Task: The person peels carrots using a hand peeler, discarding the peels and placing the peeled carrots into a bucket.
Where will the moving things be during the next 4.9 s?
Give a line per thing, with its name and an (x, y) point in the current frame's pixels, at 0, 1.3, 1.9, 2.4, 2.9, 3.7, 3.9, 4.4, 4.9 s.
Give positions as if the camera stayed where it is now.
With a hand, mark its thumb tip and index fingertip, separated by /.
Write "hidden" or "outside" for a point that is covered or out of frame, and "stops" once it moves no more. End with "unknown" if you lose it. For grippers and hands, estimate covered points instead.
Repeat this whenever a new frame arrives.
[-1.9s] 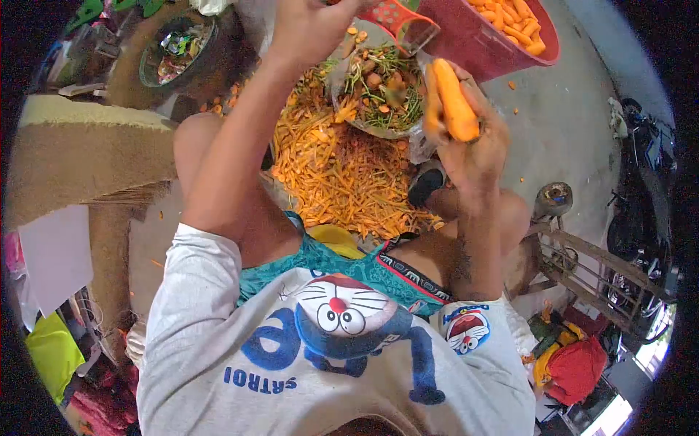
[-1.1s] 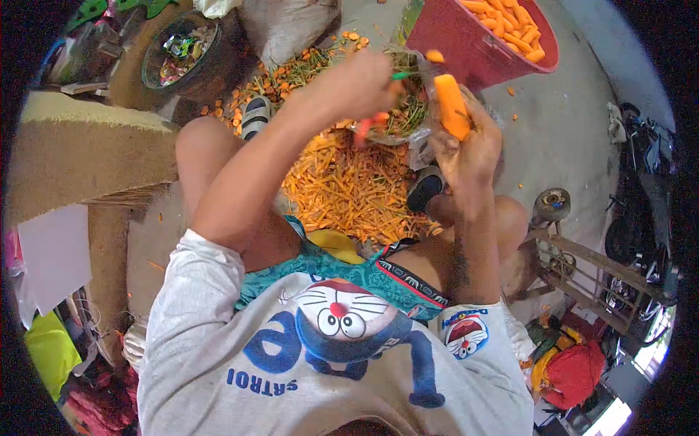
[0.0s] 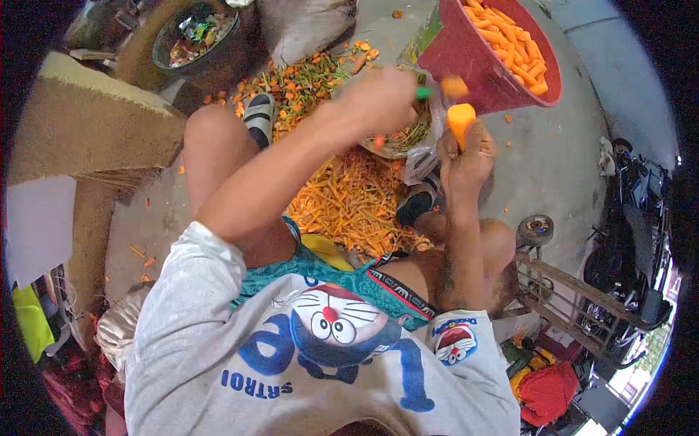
orange hand peeler: (382, 135) (313, 58) (407, 50) (398, 108) (405, 85) (420, 39) (469, 125) (431, 51) (434, 58)
green-handled knife: (422, 94) (324, 5) (379, 10) (423, 67) (444, 95) (368, 13) (434, 74) (373, 20) (376, 19)
long carrot: hidden (395, 85) (514, 106) (473, 106) (474, 107) (470, 133) (478, 152) (469, 137) (475, 130)
left hand: (404, 106)/(394, 94) (314, 27)/(305, 11) (398, 35)/(394, 19) (408, 84)/(411, 61) (427, 104)/(432, 80) (416, 11)/(400, 16) (474, 83)/(460, 67) (427, 29)/(411, 21) (426, 29)/(412, 20)
right hand: (471, 122)/(452, 125) (394, 84)/(405, 101) (529, 107)/(520, 100) (497, 116)/(478, 102) (496, 116)/(485, 107) (493, 128)/(465, 106) (491, 120)/(464, 99) (489, 130)/(468, 112) (495, 125)/(462, 102)

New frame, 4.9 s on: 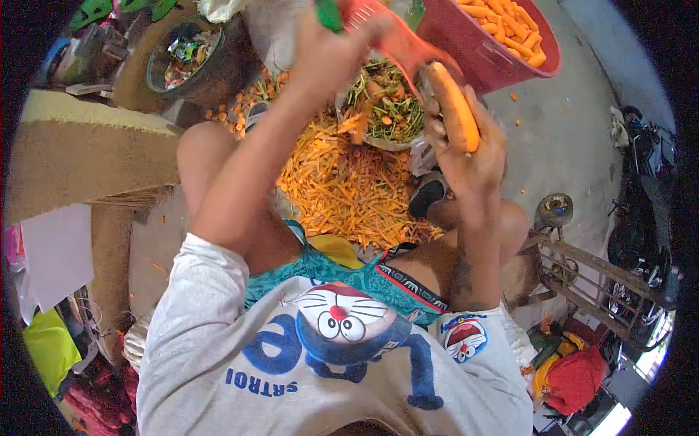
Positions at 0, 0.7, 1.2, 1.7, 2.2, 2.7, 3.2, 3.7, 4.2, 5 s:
orange hand peeler: (395, 39) (379, 25) (433, 96) (400, 51) (377, 34) (434, 112) (402, 60) (364, 27) (363, 127) (371, 125)
green-handled knife: (328, 13) (304, 9) (378, 64) (330, 24) (303, 15) (376, 79) (331, 28) (300, 10) (388, 84) (394, 73)
long carrot: (453, 107) (448, 112) (460, 129) (449, 121) (440, 120) (457, 141) (450, 125) (443, 121) (454, 120) (458, 118)
left hand: (378, 11)/(366, 7) outside (437, 86)/(424, 60) (394, 29)/(384, 20) (377, 14)/(366, 11) (434, 89)/(427, 70) (401, 52)/(392, 34) (359, 13)/(348, 6) (368, 100)/(370, 83) (372, 98)/(367, 81)
right hand: (474, 97)/(435, 79) (473, 106)/(442, 97) (470, 99)/(441, 84) (468, 109)/(440, 90) (459, 110)/(424, 94) (461, 92)/(433, 77) (464, 101)/(437, 83) (463, 108)/(427, 90) (459, 108)/(426, 101) (473, 120)/(446, 112)

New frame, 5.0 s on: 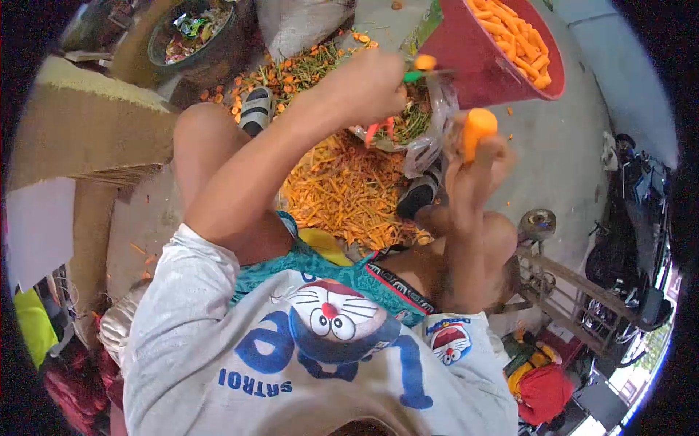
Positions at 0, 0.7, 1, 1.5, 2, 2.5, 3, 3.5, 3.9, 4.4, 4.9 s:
orange hand peeler: (382, 124) (316, 60) (319, 65) (368, 70) (386, 123) (388, 136) (378, 107) (434, 64) (409, 35) (444, 89) (424, 50)
green-handled knife: (413, 76) (322, 2) (331, 4) (377, 22) (423, 81) (431, 95) (402, 65) (387, 21) (356, 4) (400, 46) (372, 13)
thick stubby carrot: hidden hidden hidden (470, 64) (452, 97) (458, 111) (453, 116) (458, 127) (455, 128) (465, 127) (461, 132)
left hand: (388, 98)/(384, 81) (315, 32)/(303, 17) (322, 28)/(310, 15) (370, 40)/(362, 23) (407, 93)/(402, 74) (406, 101)/(399, 88) (382, 85)/(380, 71) (434, 46)/(421, 45) (408, 24)/(397, 24) (453, 71)/(440, 59) (426, 38)/(415, 36)
right hand: (493, 136)/(464, 123) (384, 75)/(389, 69) (380, 81)/(388, 81) (486, 66)/(472, 57) (474, 97)/(452, 85) (479, 109)/(452, 97) (479, 113)/(454, 104) (483, 118)/(455, 107) (480, 116)/(451, 104) (483, 116)/(459, 99) (485, 119)/(460, 101)

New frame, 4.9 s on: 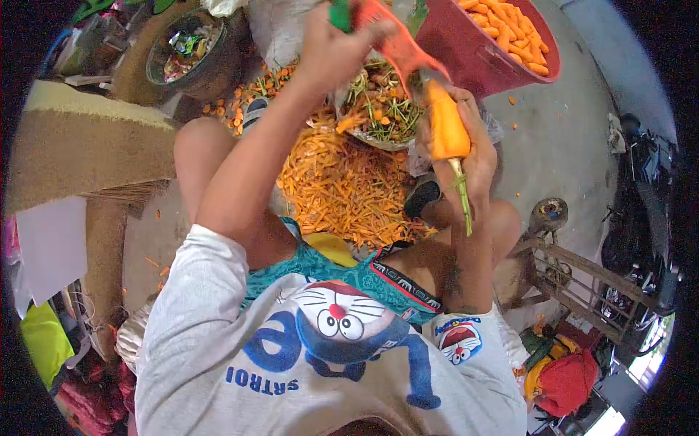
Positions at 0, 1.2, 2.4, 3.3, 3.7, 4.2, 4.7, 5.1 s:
orange hand peeler: (398, 44) (394, 39) (413, 64) (228, 4) (156, 58) (137, 70) (119, 84) (124, 104)
green-handled knife: (341, 14) (333, 15) (358, 26) (158, 12) (150, 80) (133, 91) (130, 88) (133, 101)
thick stubby carrot: (447, 122) (451, 117) (443, 98) hidden hidden hidden (343, 39) (346, 51)
left hand: (397, 31)/(387, 31) (385, 14)/(376, 17) (408, 51)/(396, 41) outside (145, 55)/(135, 44) (129, 83)/(117, 75) (128, 82)/(117, 73) (125, 95)/(112, 84)
right hand: (469, 106)/(443, 91) (467, 101)/(447, 91) (468, 109)/(448, 90) (384, 37)/(378, 39) (366, 32)/(372, 31) (387, 32)/(389, 33) (355, 49)/(350, 43) (355, 63)/(347, 56)

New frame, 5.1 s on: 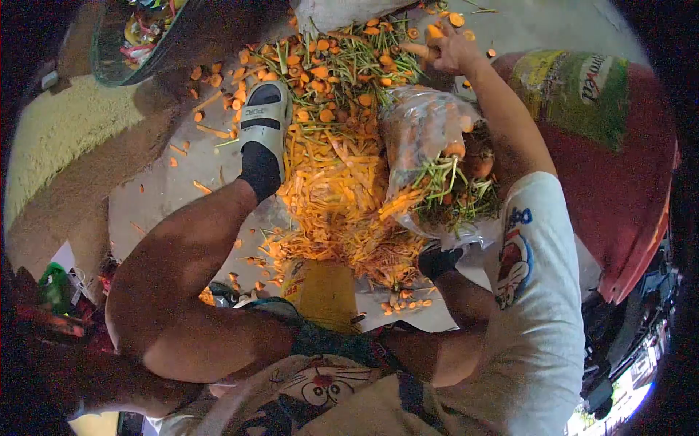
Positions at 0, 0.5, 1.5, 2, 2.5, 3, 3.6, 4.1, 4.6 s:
orange hand peeler: (52, 322) (55, 294) outside outside outside outside outside (411, 391) (405, 388)
green-handled knife: (52, 287) hidden hidden outside outside outside hidden (475, 393) (477, 427)
thick stubby carrot: (435, 34) (458, 29) (532, 435) (499, 434) outside (478, 430) (483, 429) outside (524, 392)
right hand: (441, 61)/(431, 42) (435, 57)/(452, 50) outside/(546, 432) outside/(524, 434) outside outside/(498, 423) outside/(490, 420) outside (541, 394)/(532, 390)

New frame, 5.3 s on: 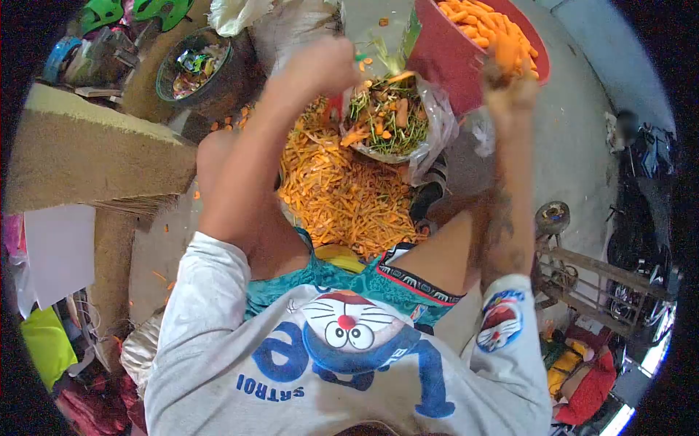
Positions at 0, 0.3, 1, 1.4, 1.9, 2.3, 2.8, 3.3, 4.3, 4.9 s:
orange hand peeler: (333, 104) (321, 48) (314, 80) (351, 59) (408, 36) (408, 34) (446, 91) (428, 58) (455, 100) (435, 70)
green-handled knife: (358, 58) (327, 6) (329, 29) (413, 64) (358, 1) (359, 52) (408, 44) (382, 29) (417, 49) (388, 35)
slender carrot: hidden (397, 112) (425, 94) (436, 77) (460, 90) (447, 112) (461, 129) (459, 122) (468, 139) (461, 120)
left hand: (346, 76)/(338, 67) (318, 16)/(311, 10) (316, 47)/(314, 37) (398, 78)/(399, 59) (403, 21)/(394, 23) (406, 12)/(396, 16) (442, 43)/(429, 45) (426, 24)/(418, 28) (453, 67)/(437, 53) (422, 29)/(409, 34)
right hand: (523, 55)/(501, 44) (440, 55)/(432, 59) (425, 88)/(419, 91) (463, 81)/(451, 72) (480, 80)/(458, 67) (477, 105)/(447, 87) (482, 108)/(460, 91) (484, 115)/(458, 96) (484, 123)/(469, 104) (480, 112)/(454, 91)

